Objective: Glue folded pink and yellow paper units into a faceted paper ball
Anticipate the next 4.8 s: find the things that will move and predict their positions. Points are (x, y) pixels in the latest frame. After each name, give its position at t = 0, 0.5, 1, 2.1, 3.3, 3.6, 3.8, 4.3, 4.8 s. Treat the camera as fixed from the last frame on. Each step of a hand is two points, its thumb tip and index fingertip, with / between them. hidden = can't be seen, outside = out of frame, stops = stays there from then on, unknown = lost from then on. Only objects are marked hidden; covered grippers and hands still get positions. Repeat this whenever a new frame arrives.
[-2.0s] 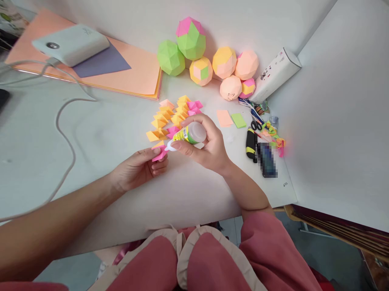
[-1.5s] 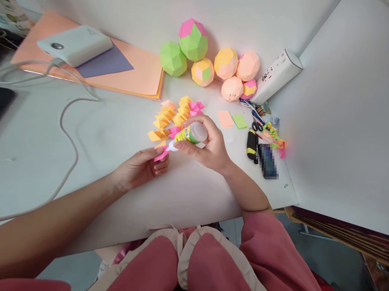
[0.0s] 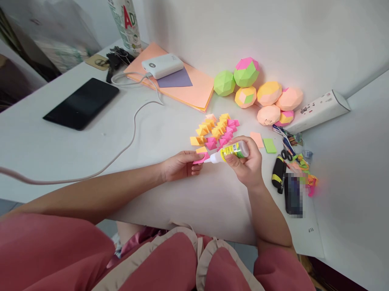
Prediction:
small glue bottle with yellow label: (230, 152) (230, 149) (249, 147) (242, 159) stops
folded pink paper unit: hidden hidden (222, 150) (216, 158) (210, 158) (210, 158) (210, 158) (208, 159) (206, 161)
right hand: (225, 156)/(232, 145) (230, 148)/(233, 143) (253, 145)/(262, 149) (219, 157)/(219, 156) (215, 160)/(216, 159) (216, 160)/(216, 158) (215, 159)/(216, 158) (214, 162)/(214, 160) (214, 163)/(213, 162)

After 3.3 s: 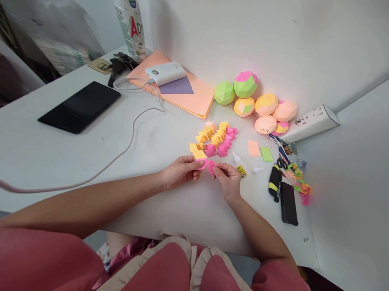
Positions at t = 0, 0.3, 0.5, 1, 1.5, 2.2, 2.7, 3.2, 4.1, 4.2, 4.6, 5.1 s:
small glue bottle with yellow label: (240, 167) (240, 167) (240, 167) (240, 167) (240, 167) (240, 167) (240, 167) (240, 167) (239, 161) (239, 160) (249, 157) (248, 172)
pink and yellow paper assembly: (201, 160) (202, 160) (201, 160) (202, 161) (203, 163) (204, 165) (204, 166) (204, 167) (204, 173) stops
folded pink paper unit: (210, 167) (210, 167) (210, 167) (209, 168) (207, 171) (208, 173) (207, 174) (207, 177) hidden hidden hidden hidden
left hand: (205, 162)/(195, 169) (205, 162)/(196, 168) (205, 162)/(196, 168) (205, 162)/(196, 169) (206, 164)/(199, 171) (207, 167)/(200, 173) (207, 168)/(199, 174) (207, 170)/(202, 174) (209, 178)/(205, 179) (209, 178)/(207, 179) (208, 175)/(204, 178) (207, 179)/(203, 179)
right hand: (214, 169)/(215, 167) (215, 168)/(215, 166) (215, 168)/(215, 166) (213, 170)/(213, 168) (213, 171)/(212, 170) (213, 171)/(213, 168) (212, 172)/(212, 170) (210, 172)/(212, 169) (229, 165)/(230, 157) (239, 165)/(243, 152) (248, 161)/(250, 152) (242, 183)/(238, 163)

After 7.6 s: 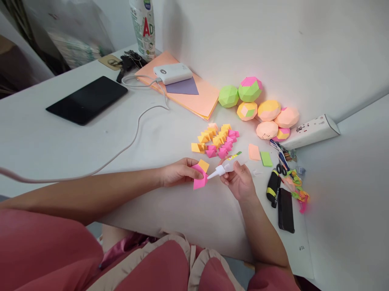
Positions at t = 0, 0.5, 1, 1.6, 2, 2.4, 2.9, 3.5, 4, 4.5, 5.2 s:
small glue bottle with yellow label: (229, 164) (230, 168) (244, 166) (244, 165) stops
pink and yellow paper assembly: (201, 174) (201, 173) (202, 174) (202, 174) (202, 174) (200, 166) stops
folded pink paper unit: (222, 152) (222, 152) (222, 152) (221, 156) (219, 159) (217, 166) (214, 167) (216, 171) stops
left hand: (204, 179)/(202, 178) (204, 178)/(200, 176) (205, 177)/(199, 177) (207, 178)/(203, 177) (206, 177)/(203, 176) (205, 167)/(212, 163) (205, 164)/(210, 163) (206, 167)/(204, 170) stops
right hand: (235, 161)/(224, 166) (235, 161)/(230, 166) (237, 158)/(247, 154) (223, 162)/(221, 158) (222, 162)/(217, 159) (222, 167)/(213, 166) (217, 169)/(216, 164) stops

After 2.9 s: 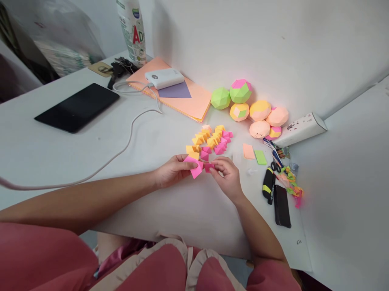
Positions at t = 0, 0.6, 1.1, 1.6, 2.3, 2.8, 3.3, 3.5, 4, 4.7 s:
folded pink paper unit: (208, 167) (210, 171) (210, 170) (209, 170) (209, 170) (206, 172) (205, 173) (205, 173) (204, 175) hidden
left hand: (199, 165)/(204, 163) (201, 168)/(199, 170) (201, 170)/(200, 172) (200, 170)/(199, 171) (201, 170)/(200, 171) (201, 171)/(202, 172) (200, 172)/(203, 175) (201, 173)/(200, 175) (202, 173)/(199, 176) (202, 176)/(207, 171)
right hand: (212, 169)/(210, 164) (213, 169)/(213, 165) (212, 170)/(213, 165) (212, 169)/(213, 165) (212, 170)/(213, 165) (210, 172)/(209, 167) (209, 173)/(207, 169) (209, 173)/(208, 169) (206, 175)/(207, 172) (207, 174)/(209, 173)

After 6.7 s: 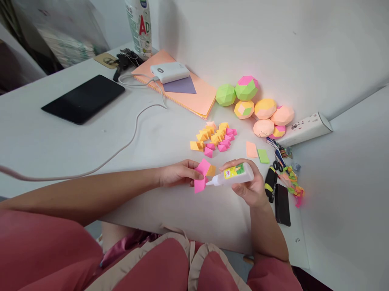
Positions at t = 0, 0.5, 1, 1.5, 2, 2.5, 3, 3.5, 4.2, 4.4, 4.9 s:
small glue bottle with yellow label: (234, 174) (235, 166) (233, 170) (249, 150) (248, 158) stops
pink and yellow paper assembly: (203, 175) (203, 175) (203, 174) (200, 160) (198, 156) (198, 155) (200, 159) (201, 162) (202, 164) stops
folded pink paper unit: (208, 152) (208, 152) (208, 152) (208, 152) (208, 152) (212, 157) (211, 161) (215, 163) (214, 171) (212, 171) (210, 172)
left hand: (204, 179)/(205, 181) (204, 180)/(202, 182) (204, 178)/(203, 180) (202, 163)/(199, 165) (201, 157)/(197, 160) (201, 156)/(206, 154) (203, 161)/(209, 160) (204, 164)/(209, 164) (205, 168)/(208, 170) stops
right hand: (234, 185)/(233, 167) (238, 171)/(235, 157) (236, 176)/(230, 161) (245, 154)/(256, 156) (222, 160)/(222, 155) (216, 164)/(212, 161) (214, 165)/(214, 160) (217, 164)/(216, 164) (216, 165)/(216, 172) (215, 166)/(215, 172) (214, 167)/(214, 174)

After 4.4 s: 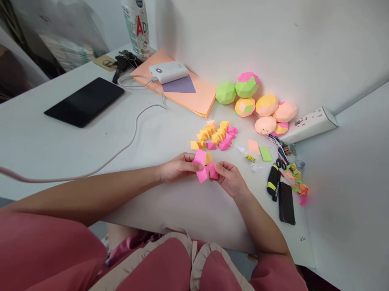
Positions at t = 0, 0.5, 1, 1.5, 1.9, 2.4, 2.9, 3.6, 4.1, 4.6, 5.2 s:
small glue bottle with yellow label: (248, 156) (248, 156) (248, 156) (248, 156) (248, 156) (248, 156) (245, 154) (245, 178) (237, 175) (236, 177) (239, 174)
left hand: (205, 168)/(206, 171) (205, 169)/(208, 172) (205, 169)/(200, 174) (207, 170)/(203, 174) (207, 176)/(205, 176) (207, 171)/(210, 173) (206, 167)/(204, 166) (205, 170)/(208, 171) (207, 175)/(207, 176) stops
right hand: (215, 165)/(216, 171) (214, 167)/(215, 173) (213, 167)/(213, 173) (213, 166)/(214, 171) (209, 173)/(209, 175) (210, 171)/(207, 172) (247, 161)/(245, 151) (242, 187)/(241, 169) (234, 183)/(241, 167) (231, 186)/(238, 169) (237, 181)/(241, 165)

